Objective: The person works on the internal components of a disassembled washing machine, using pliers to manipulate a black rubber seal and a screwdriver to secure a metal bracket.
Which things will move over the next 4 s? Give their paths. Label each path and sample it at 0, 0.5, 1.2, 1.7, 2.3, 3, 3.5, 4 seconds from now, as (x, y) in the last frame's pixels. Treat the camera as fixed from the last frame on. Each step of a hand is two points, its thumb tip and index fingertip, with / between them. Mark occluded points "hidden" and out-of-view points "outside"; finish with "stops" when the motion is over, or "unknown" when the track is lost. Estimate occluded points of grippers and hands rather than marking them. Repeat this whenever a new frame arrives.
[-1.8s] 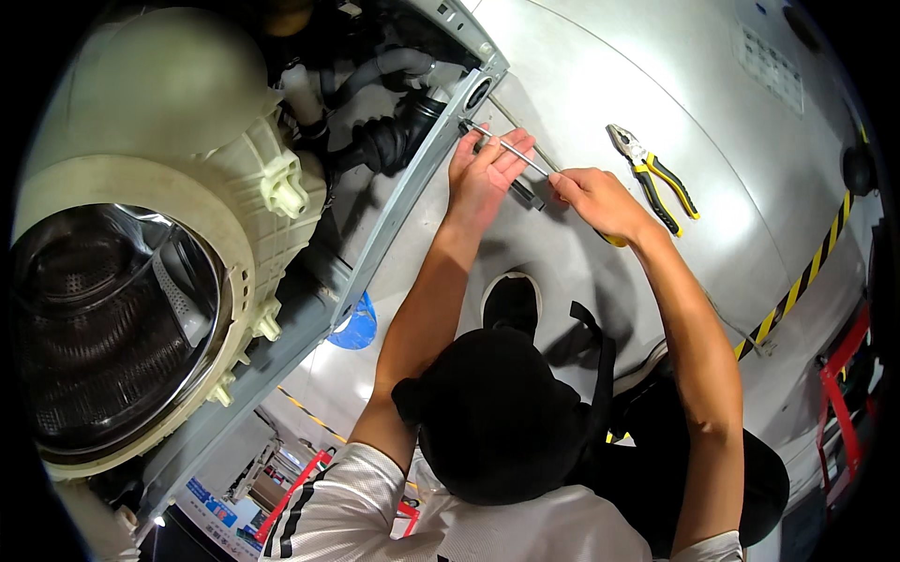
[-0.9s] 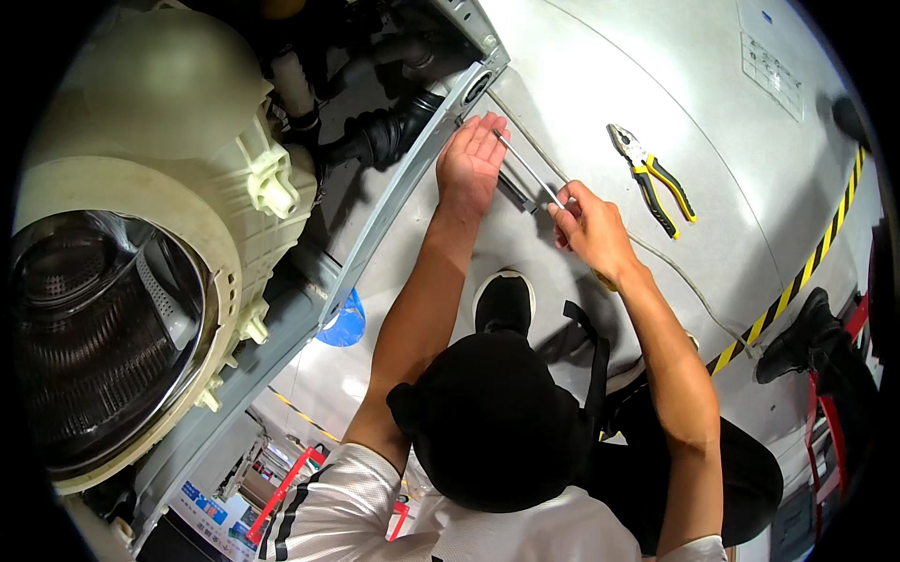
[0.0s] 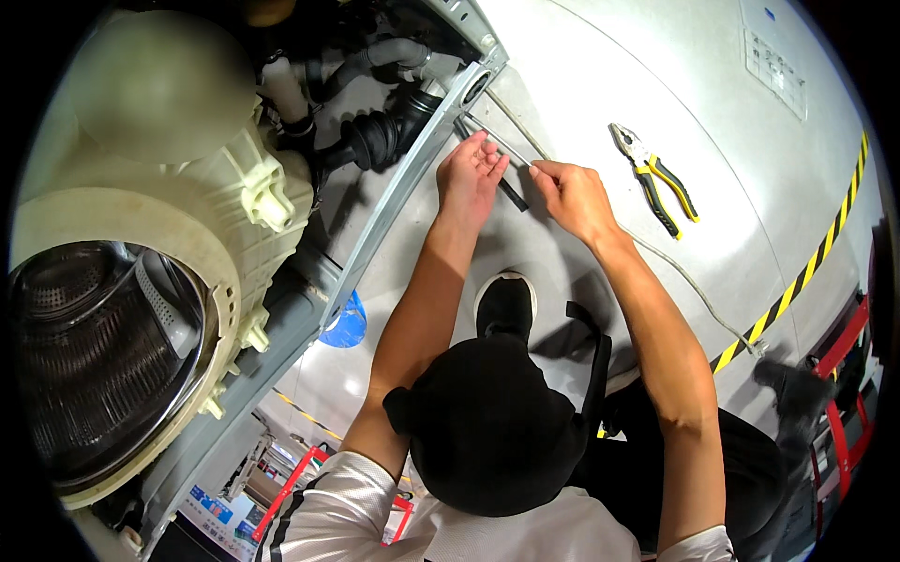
yellow and black screwdriver: (536, 169) (528, 172) (529, 173) (550, 187) stops
left hand: (476, 136)/(484, 136) (482, 129)/(494, 134) (489, 127)/(498, 131) (485, 124)/(494, 129) (486, 124)/(496, 128) stops
right hand: (539, 172)/(534, 174) (531, 175)/(531, 183) (533, 176)/(532, 182) (559, 191)/(555, 201) (567, 213)/(579, 202) (589, 226)/(597, 198) (593, 226)/(592, 207) (592, 219)/(598, 204)

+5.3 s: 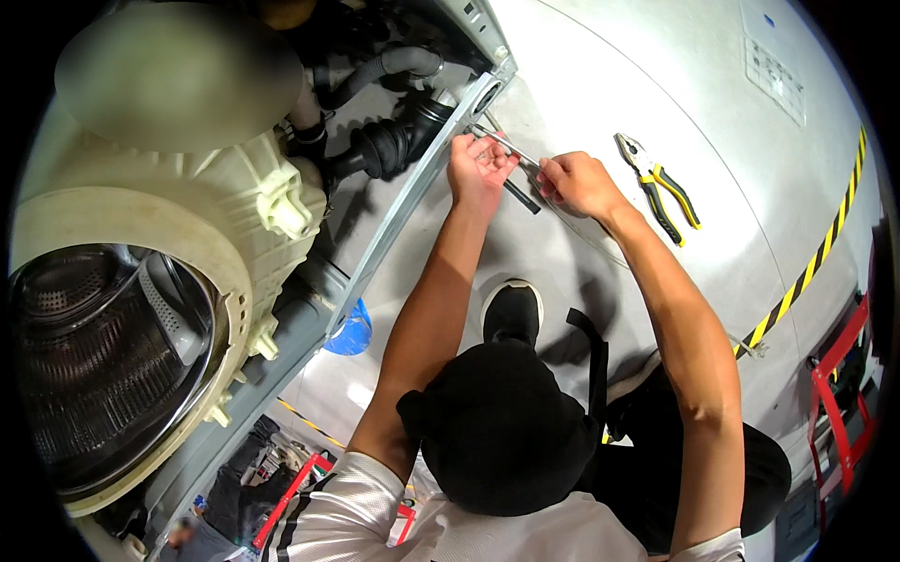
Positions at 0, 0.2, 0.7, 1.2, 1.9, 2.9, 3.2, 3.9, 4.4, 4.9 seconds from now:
yellow and black screwdriver: (540, 169) (539, 165) (530, 162) (533, 165) (560, 194) (550, 227) (583, 199) (632, 161) (680, 186) (677, 167)
left hand: (471, 132)/(498, 133) (478, 138)/(494, 134) (472, 131)/(490, 123) (468, 123)/(483, 117) (487, 132)/(496, 128) (501, 138)/(517, 162) (509, 119)/(526, 137) (463, 87)/(483, 88) (471, 97)/(490, 88) (480, 92)/(486, 93)
right hand: (541, 163)/(547, 186) (542, 162)/(550, 184) (531, 160)/(542, 179) (529, 167)/(543, 166) (554, 197)/(569, 207) (540, 214)/(546, 218) (586, 208)/(586, 225) (631, 175)/(630, 174) (675, 194)/(670, 199) (676, 178)/(676, 180)

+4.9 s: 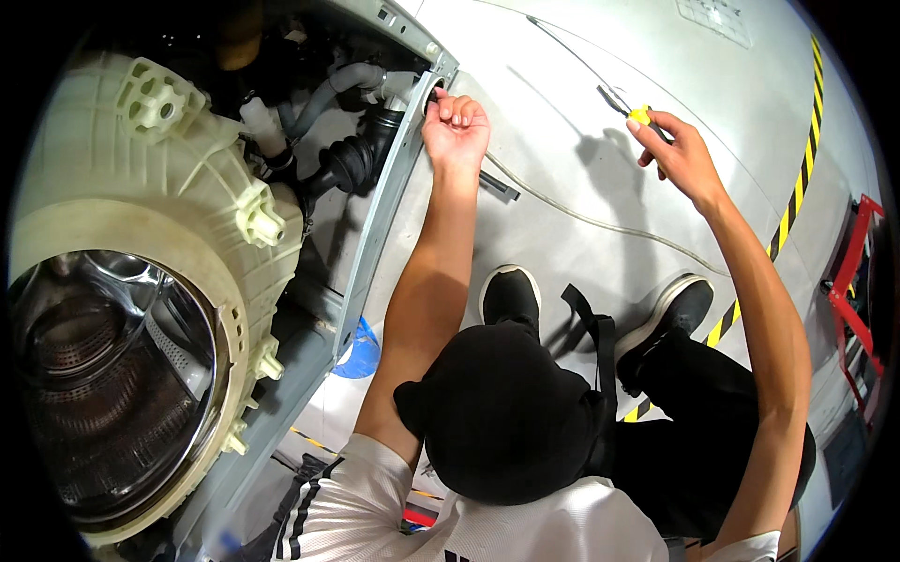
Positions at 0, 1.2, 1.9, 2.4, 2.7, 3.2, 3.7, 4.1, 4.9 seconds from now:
yellow and black screwdriver: (631, 114) (600, 116) (557, 125) (547, 132) stops
left hand: (433, 93)/(437, 92) (434, 95)/(439, 104) (470, 112)/(471, 131) (498, 87)/(506, 101) (489, 88)/(501, 97) (489, 91)/(488, 97) stops
right hand: (632, 123)/(636, 128) (598, 127)/(606, 137) (561, 124)/(569, 152) (551, 133)/(555, 156) (545, 130)/(555, 153) (541, 130)/(553, 154) (543, 129)/(553, 153) stops

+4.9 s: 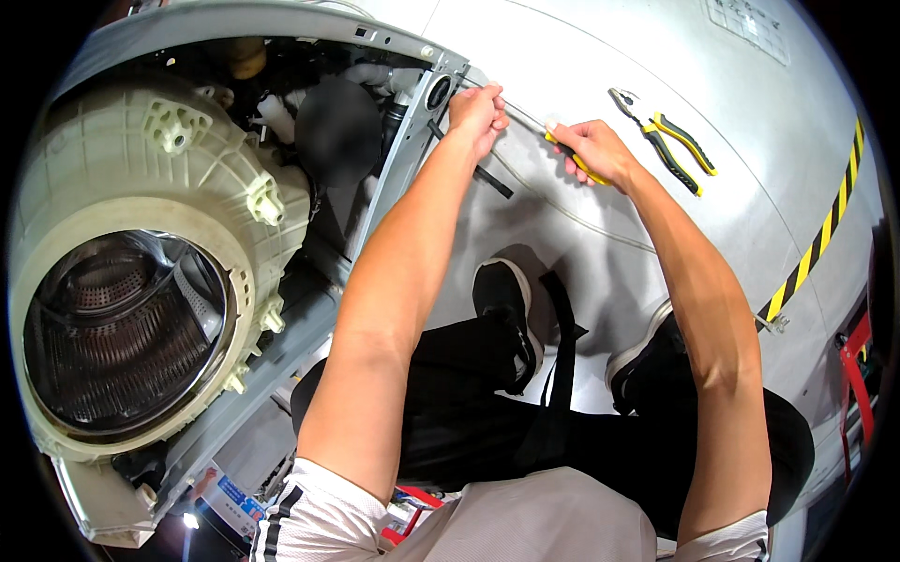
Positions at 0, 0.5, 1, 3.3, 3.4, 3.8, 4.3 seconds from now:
left hand: (498, 85)/(500, 90) (464, 82)/(500, 85) (486, 83)/(498, 101) (488, 76)/(500, 86) stops
right hand: (547, 126)/(560, 156) (551, 124)/(566, 137) (534, 135)/(548, 139) (595, 139)/(591, 154) (596, 139)/(587, 162) (595, 123)/(606, 122) (582, 154)/(603, 129)

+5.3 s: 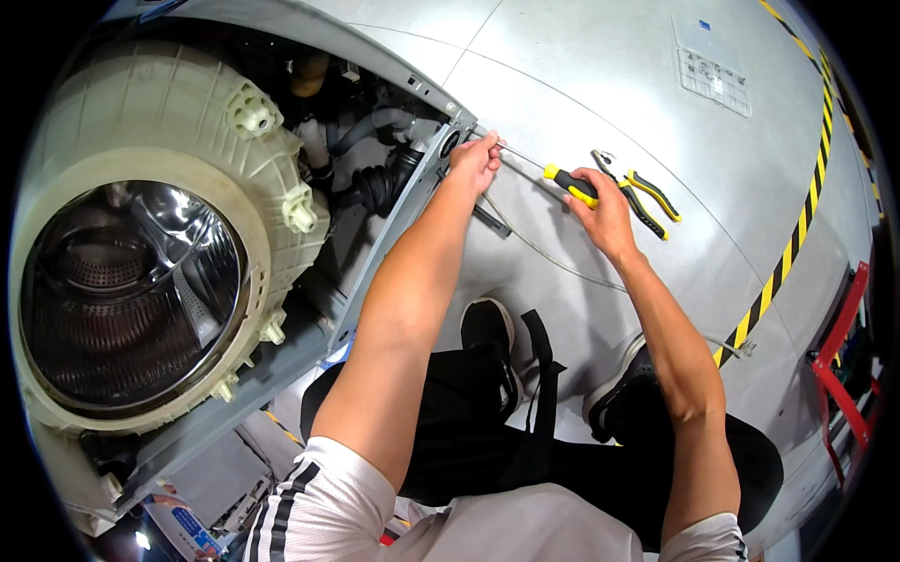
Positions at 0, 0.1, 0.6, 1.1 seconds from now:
yellow and black screwdriver: (544, 170) (542, 173) (541, 176) (542, 189)
right hand: (568, 193)/(580, 171) (568, 184)/(580, 173) (565, 205)/(577, 183) (552, 209)/(559, 205)

